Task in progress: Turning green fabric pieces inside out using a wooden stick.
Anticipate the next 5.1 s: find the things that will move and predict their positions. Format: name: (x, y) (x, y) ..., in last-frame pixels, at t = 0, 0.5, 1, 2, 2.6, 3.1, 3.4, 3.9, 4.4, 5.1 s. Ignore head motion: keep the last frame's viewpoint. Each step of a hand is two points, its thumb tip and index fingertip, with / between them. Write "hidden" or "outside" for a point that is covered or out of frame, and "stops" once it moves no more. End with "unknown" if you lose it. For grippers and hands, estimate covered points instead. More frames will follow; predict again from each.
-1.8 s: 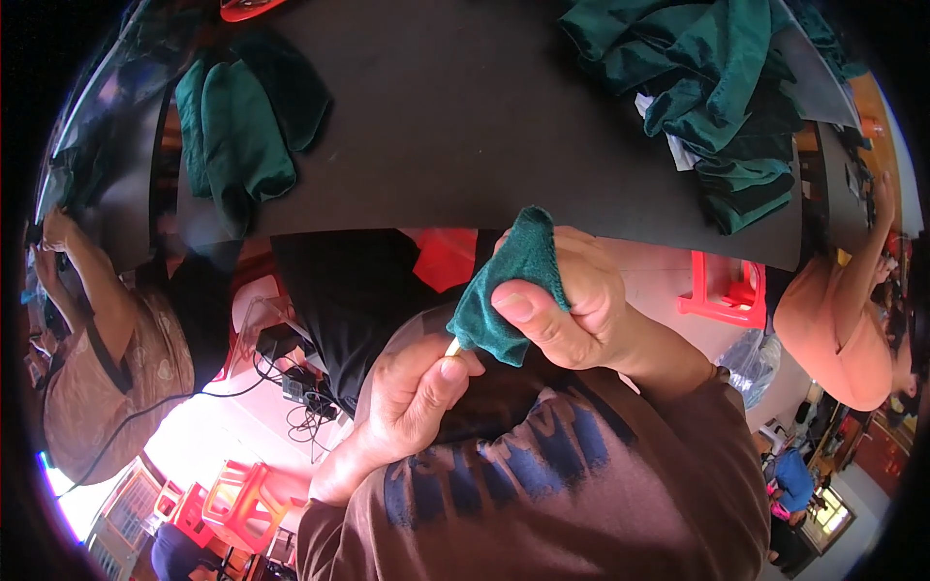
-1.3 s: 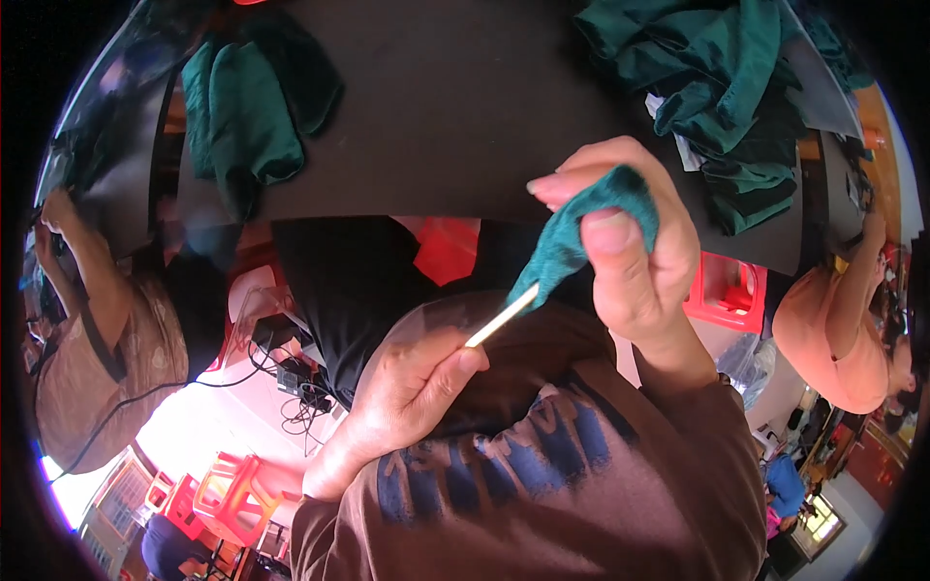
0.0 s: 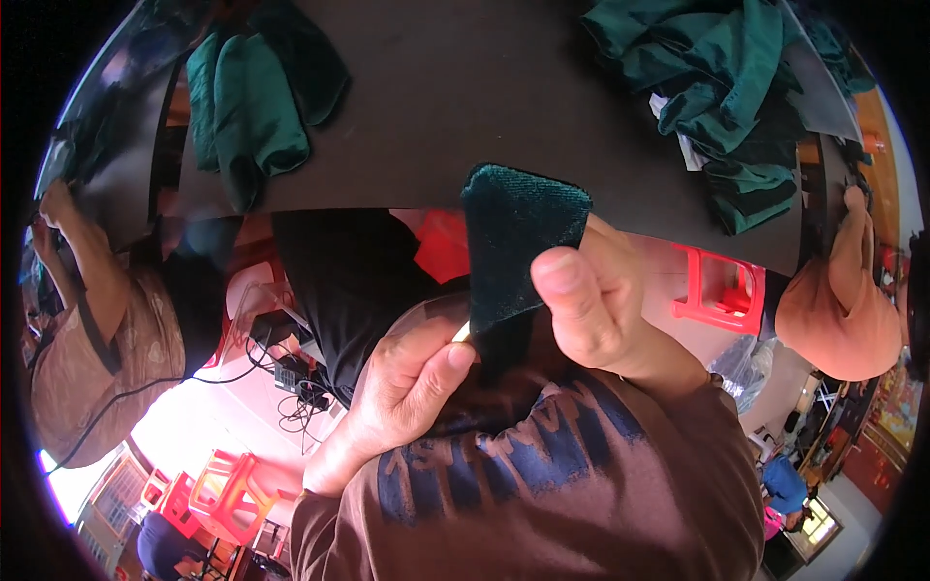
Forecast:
wooden stick: (462, 333) (468, 332) (454, 322) (471, 327) (462, 326) (466, 327) (463, 342) (477, 319) (469, 330) (471, 325)
green velvet fabric piece: (517, 240) (525, 244) (530, 229) (515, 266) (512, 256) (518, 253) (511, 276) (538, 239) (513, 264) (525, 257)
left hand: (466, 349)/(470, 360) (462, 351)/(473, 359) (446, 337)/(468, 352) (469, 345)/(482, 352) (459, 342)/(477, 351) (462, 345)/(478, 354) (466, 354)/(480, 359) stops
right hand: (532, 264)/(510, 249) (551, 263)/(534, 263) (524, 265)/(517, 258) (545, 261)/(502, 257) (537, 257)/(493, 254) (544, 256)/(500, 248) (528, 278)/(495, 277) (559, 237)/(516, 231) (536, 255)/(499, 261) (545, 244)/(510, 252)

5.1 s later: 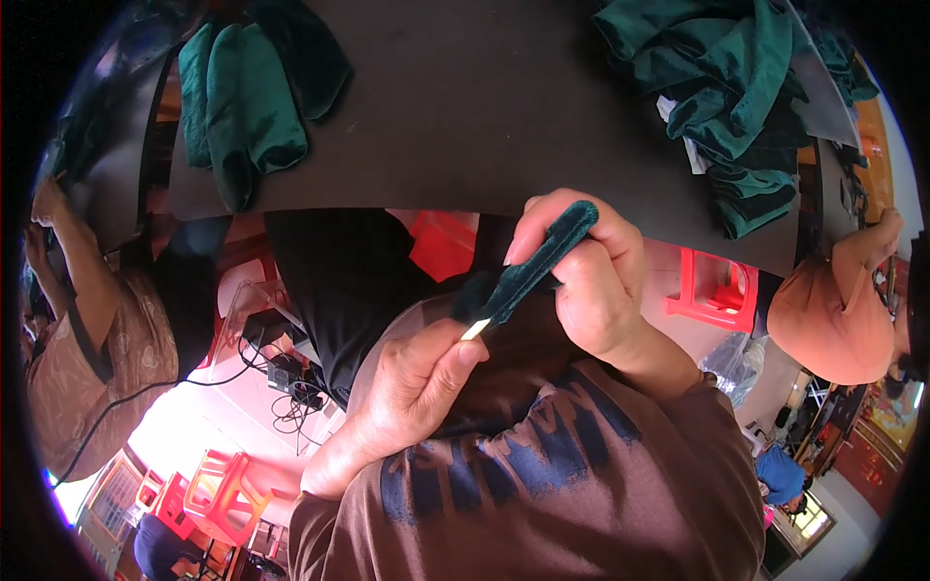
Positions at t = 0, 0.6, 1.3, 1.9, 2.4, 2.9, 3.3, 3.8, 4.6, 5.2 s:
wooden stick: (477, 328) (464, 338) (478, 326) (465, 335) (460, 329) (472, 327) (451, 334) (465, 323) (474, 338) (483, 350)
green velvet fabric piece: (538, 261) (523, 274) (546, 257) (527, 267) (524, 255) (522, 259) (504, 260) (535, 235) (538, 243) (538, 273)
left hand: (475, 351)/(476, 357) (468, 355)/(478, 362) (473, 345)/(481, 362) (465, 351)/(474, 361) (462, 347)/(472, 357) (472, 348)/(479, 362) (453, 352)/(468, 355) (462, 343)/(471, 358) (477, 356)/(480, 368) (493, 368)/(489, 367)
right hand: (558, 248)/(523, 256) (547, 277)/(516, 282) (563, 256)/(524, 251) (544, 280)/(511, 274) (559, 251)/(519, 235) (573, 241)/(518, 228) (516, 269)/(504, 268) (563, 236)/(540, 205) (538, 260)/(524, 251) (512, 302)/(511, 276)

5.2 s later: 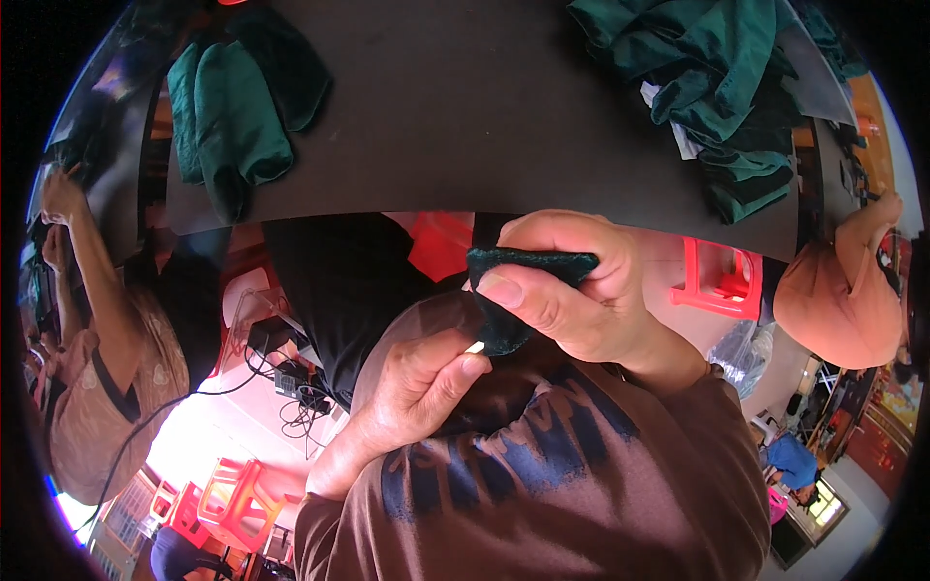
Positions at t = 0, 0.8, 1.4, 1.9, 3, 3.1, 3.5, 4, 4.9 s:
wooden stick: (475, 347) (446, 318) (415, 251) (413, 251) (371, 190) (378, 199) (469, 244) (517, 298) (405, 203)
green velvet fabric piece: (523, 267) (514, 240) (592, 10) (558, 16) stops
green velvet fabric piece: (294, 70) (294, 70) (294, 70) (294, 70) (443, 263) (445, 287) (464, 305) (458, 295) (454, 267)
left hand: (484, 365)/(482, 364) (445, 336)/(458, 349) (399, 318)/(411, 329) (398, 316)/(408, 325) (404, 291)/(423, 260) (412, 322)/(431, 282) (457, 367)/(472, 328) (476, 370)/(463, 354) (442, 334)/(431, 335)
right hand: (493, 297)/(492, 271) (504, 259)/(481, 250) unknown

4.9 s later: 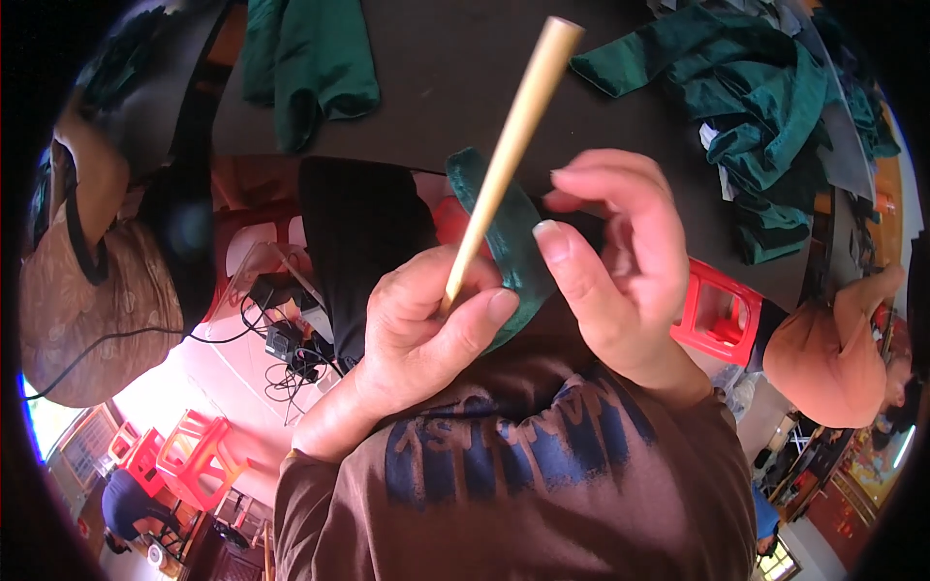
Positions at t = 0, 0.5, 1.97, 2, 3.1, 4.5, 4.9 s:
wooden stick: (498, 174) (493, 184) (420, 185) (422, 186) (521, 263) (484, 293) (484, 307)
green velvet fabric piece: (511, 250) (492, 252) (482, 250) (482, 251) (537, 192) (533, 210) (538, 234)
left hand: (507, 306)/(494, 306) (495, 296)/(491, 294) (478, 285)/(475, 289) (479, 285)/(474, 289) (482, 318)/(477, 320) (483, 312)/(489, 330) (477, 329)/(489, 339)
right hand: (547, 240)/(565, 194) (523, 282)/(530, 265) (513, 296)/(518, 282) (513, 297)/(519, 282) (569, 234)/(575, 221) (567, 228)/(587, 166) (589, 237)/(538, 222)

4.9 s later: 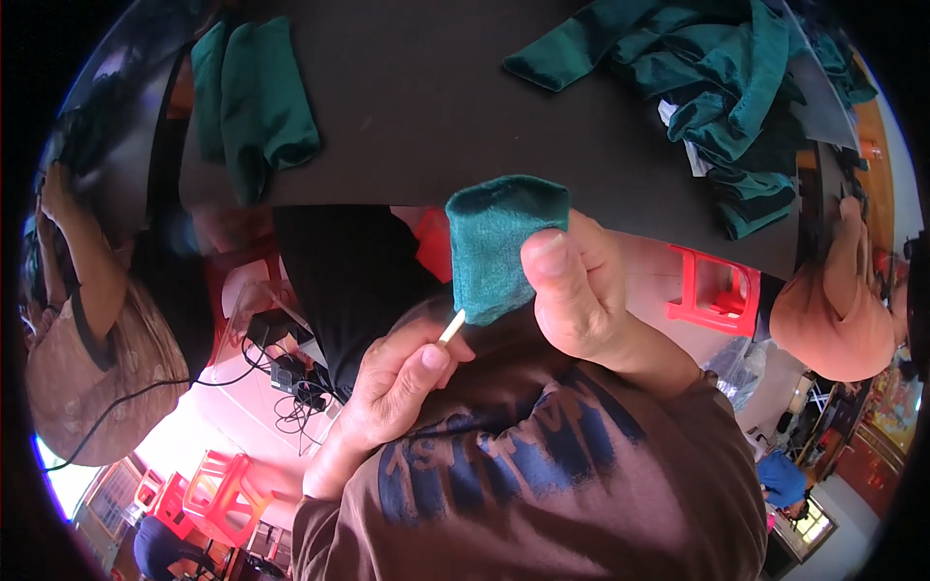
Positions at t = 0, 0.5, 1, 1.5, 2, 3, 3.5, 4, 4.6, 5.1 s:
wooden stick: (452, 328) (461, 344) (456, 341) (459, 341) (458, 340) (475, 342) (460, 338) (454, 331) stops
green velvet fabric piece: (497, 247) (506, 277) (510, 270) (514, 270) (508, 274) (523, 277) (507, 269) (506, 268) (513, 272) (521, 277)
left hand: (443, 353)/(465, 358) (454, 361)/(472, 361) (450, 360)/(468, 363) (456, 360)/(470, 364) (455, 358)/(470, 361) (468, 361)/(475, 368) (458, 357)/(469, 359) (448, 351)/(465, 358) (452, 350)/(468, 358) unknown
right hand: (524, 255)/(478, 244) (482, 317)/(489, 299) (496, 315)/(496, 313) (492, 320)/(492, 324) (483, 328)/(483, 324) (537, 295)/(508, 280) (504, 301)/(503, 306) (511, 289)/(505, 298) (518, 282)/(500, 258) (538, 268)/(532, 270)

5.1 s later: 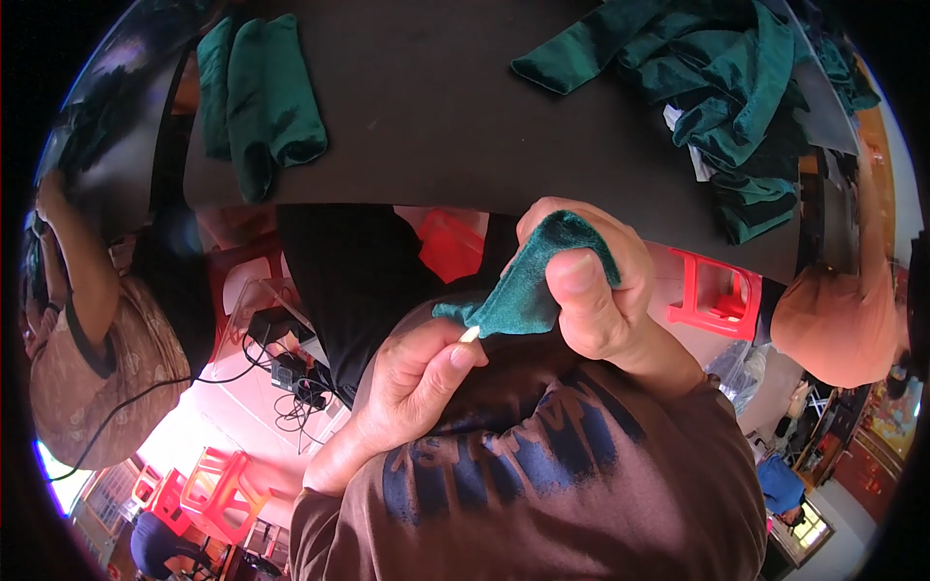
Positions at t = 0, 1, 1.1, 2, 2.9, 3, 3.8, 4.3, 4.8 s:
green velvet fabric piece: (529, 279) (525, 275) (528, 275) (526, 279) (518, 270) (520, 270) (513, 255) (518, 257) (514, 264)
right hand: (546, 270)/(539, 272) (543, 252)/(530, 279) (556, 256)/(532, 281) (504, 307)/(496, 310) (489, 300)/(485, 297) (489, 301)/(484, 297) (492, 279)/(498, 274) (507, 271)/(503, 252) (518, 258)/(499, 243)

